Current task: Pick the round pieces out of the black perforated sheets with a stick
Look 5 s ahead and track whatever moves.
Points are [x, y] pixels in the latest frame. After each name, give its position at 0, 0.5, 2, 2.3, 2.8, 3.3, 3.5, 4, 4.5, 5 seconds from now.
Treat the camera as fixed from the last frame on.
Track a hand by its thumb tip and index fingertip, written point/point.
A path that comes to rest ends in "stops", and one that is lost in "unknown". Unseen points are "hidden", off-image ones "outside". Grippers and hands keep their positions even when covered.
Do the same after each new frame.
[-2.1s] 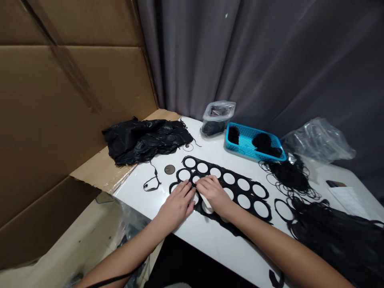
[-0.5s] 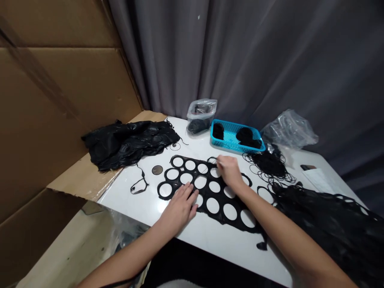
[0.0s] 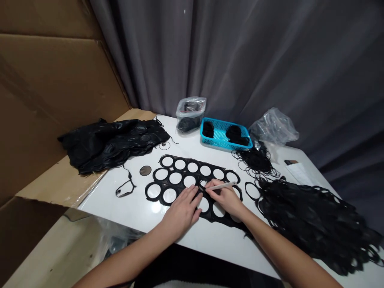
white stick: [221, 186] [213, 204] [259, 165] [272, 175] [292, 184] [270, 192] [264, 196] [246, 210] [241, 223] [247, 181]
bundle of black rubber rings: [203, 186] [202, 187] [244, 164] [248, 177] [259, 182] [246, 191] [241, 193] [224, 209] [223, 209] [231, 184]
left hand: [200, 208]/[204, 194] [199, 208]/[205, 194] [215, 212]/[218, 196] [230, 219]/[232, 199] [233, 227]/[240, 210] [218, 233]/[222, 218] [219, 235]/[223, 219] [224, 246]/[226, 225] [222, 250]/[226, 227] [221, 256]/[226, 231]
right hand: [208, 188]/[209, 193] [209, 192]/[202, 192] [248, 164]/[249, 168] [253, 175]/[260, 182] [264, 178]/[269, 183] [251, 189]/[253, 191] [246, 194]/[246, 194] [227, 213]/[234, 220] [226, 221]/[227, 227] [238, 180]/[243, 185]

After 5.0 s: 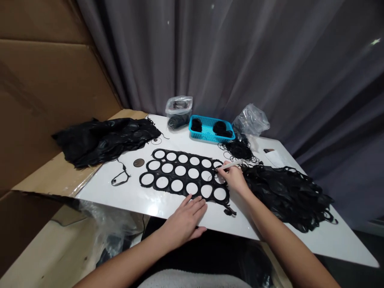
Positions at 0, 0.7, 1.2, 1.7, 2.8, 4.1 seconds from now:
white stick: [228, 166] [207, 185] [206, 194] [222, 157] [188, 195] [171, 205]
bundle of black rubber rings: [215, 170] [191, 189] [190, 190] [213, 160] [176, 187] [159, 188]
left hand: [206, 229]/[210, 207] [195, 217]/[192, 198] [193, 218]/[191, 200] [192, 219]/[191, 201] [177, 210]/[177, 197] [162, 207]/[163, 195]
right hand: [221, 166]/[225, 170] [194, 188]/[201, 193] [193, 195]/[197, 202] [214, 159]/[215, 162] [185, 185]/[183, 187] [167, 193]/[163, 194]

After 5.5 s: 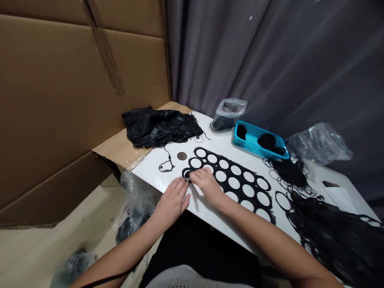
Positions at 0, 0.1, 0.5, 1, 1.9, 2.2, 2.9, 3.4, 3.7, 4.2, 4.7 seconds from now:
white stick: [197, 189] [209, 163] [248, 159] [302, 171] [300, 172] [285, 166] [257, 111] [244, 112] [245, 113] [225, 143] [212, 147]
bundle of black rubber rings: [188, 174] [198, 161] [222, 172] [261, 176] [260, 176] [254, 173] [249, 124] [238, 129] [240, 128] stops
left hand: [189, 194]/[191, 183] [189, 194]/[191, 183] [207, 185]/[208, 168] [265, 170]/[259, 163] [262, 164]/[265, 165] [256, 161]/[256, 164] [211, 135]/[210, 136] [211, 134]/[210, 136] [207, 132]/[208, 133] [199, 166]/[201, 158] [199, 165]/[201, 158]
right hand: [195, 178]/[194, 181] [207, 163]/[205, 166] [229, 165]/[239, 168] [283, 172]/[285, 177] [286, 175]/[287, 178] [271, 171]/[274, 175] [253, 121]/[251, 119] [240, 119]/[240, 118] [241, 118]/[241, 118] [213, 145]/[214, 147] [202, 152]/[202, 153]

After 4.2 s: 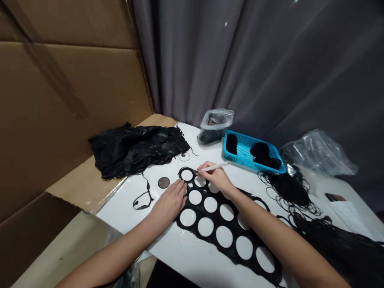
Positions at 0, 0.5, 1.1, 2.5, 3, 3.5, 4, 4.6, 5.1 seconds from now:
white stick: [214, 167] [200, 172] [201, 166] [215, 171] [227, 184] [228, 187] [257, 170] [245, 191] [265, 176]
small bunch of thin black rings: hidden hidden hidden [209, 168] [212, 183] [212, 183] [245, 164] [228, 189] [252, 174]
left hand: [186, 197]/[189, 186] [186, 196]/[188, 185] [185, 196]/[188, 186] [193, 198]/[197, 188] [208, 205]/[212, 190] [207, 206]/[211, 192] [209, 203]/[211, 191] [219, 210]/[226, 197] [218, 209]/[225, 198]
right hand: [200, 171]/[202, 173] [189, 178]/[189, 180] [198, 165]/[196, 167] [212, 171]/[208, 173] [216, 186]/[215, 189] [215, 189]/[215, 193] [246, 168]/[245, 172] [231, 192]/[232, 195] [257, 174]/[254, 178]

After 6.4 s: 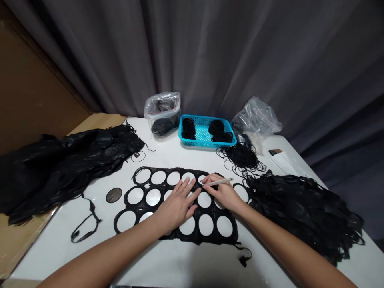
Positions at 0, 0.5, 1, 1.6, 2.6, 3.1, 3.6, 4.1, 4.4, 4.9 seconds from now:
white stick: [218, 182] [240, 162] [236, 176] [233, 180] [254, 182] [244, 203] [231, 220] [276, 192] [285, 203] [257, 235]
small bunch of thin black rings: [201, 182] [228, 161] [217, 177] [217, 178] [229, 184] [224, 202] [221, 200] [255, 187] [254, 195] [230, 231]
left hand: [195, 205]/[202, 190] [193, 203]/[201, 190] [211, 205]/[217, 188] [212, 211]/[216, 188] [216, 216]/[219, 199] [213, 229]/[222, 210] [213, 229]/[223, 211] [215, 235]/[224, 217] [217, 243]/[227, 227] [216, 257]/[225, 240]
right hand: [205, 185]/[208, 190] [232, 160]/[229, 163] [221, 180]/[222, 183] [220, 183]/[221, 186] [238, 185]/[238, 189] [227, 206]/[226, 207] [228, 207]/[222, 206] [264, 189]/[260, 190] [263, 198]/[260, 201] [236, 236]/[236, 241]

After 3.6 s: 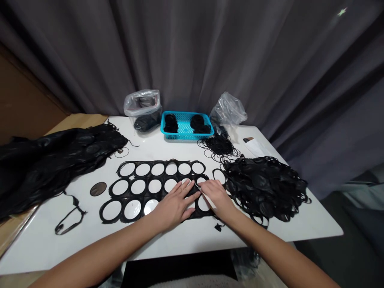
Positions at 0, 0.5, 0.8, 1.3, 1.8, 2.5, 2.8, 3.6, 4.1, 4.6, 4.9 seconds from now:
white stick: [208, 199] [242, 170] [248, 177] [227, 205] [223, 210] [237, 169] [205, 182] [230, 138] [204, 185] [202, 184] [201, 190]
small bunch of thin black rings: [199, 184] [227, 168] [225, 175] [206, 206] [205, 208] [218, 172] [187, 190] [218, 147] hidden hidden hidden
left hand: [193, 209]/[201, 192] [195, 213]/[202, 197] [196, 219]/[204, 204] [196, 231]/[203, 216] [195, 230]/[204, 217] [195, 232]/[204, 212] [185, 214]/[187, 197] stops
right hand: [206, 189]/[200, 189] [233, 169]/[231, 171] [231, 176]/[230, 179] [211, 209]/[211, 214] [208, 212]/[209, 218] [222, 169]/[222, 174] [191, 188]/[194, 190] [218, 142]/[222, 147] [190, 191]/[189, 192] [189, 191]/[189, 192] [188, 195]/[189, 200]

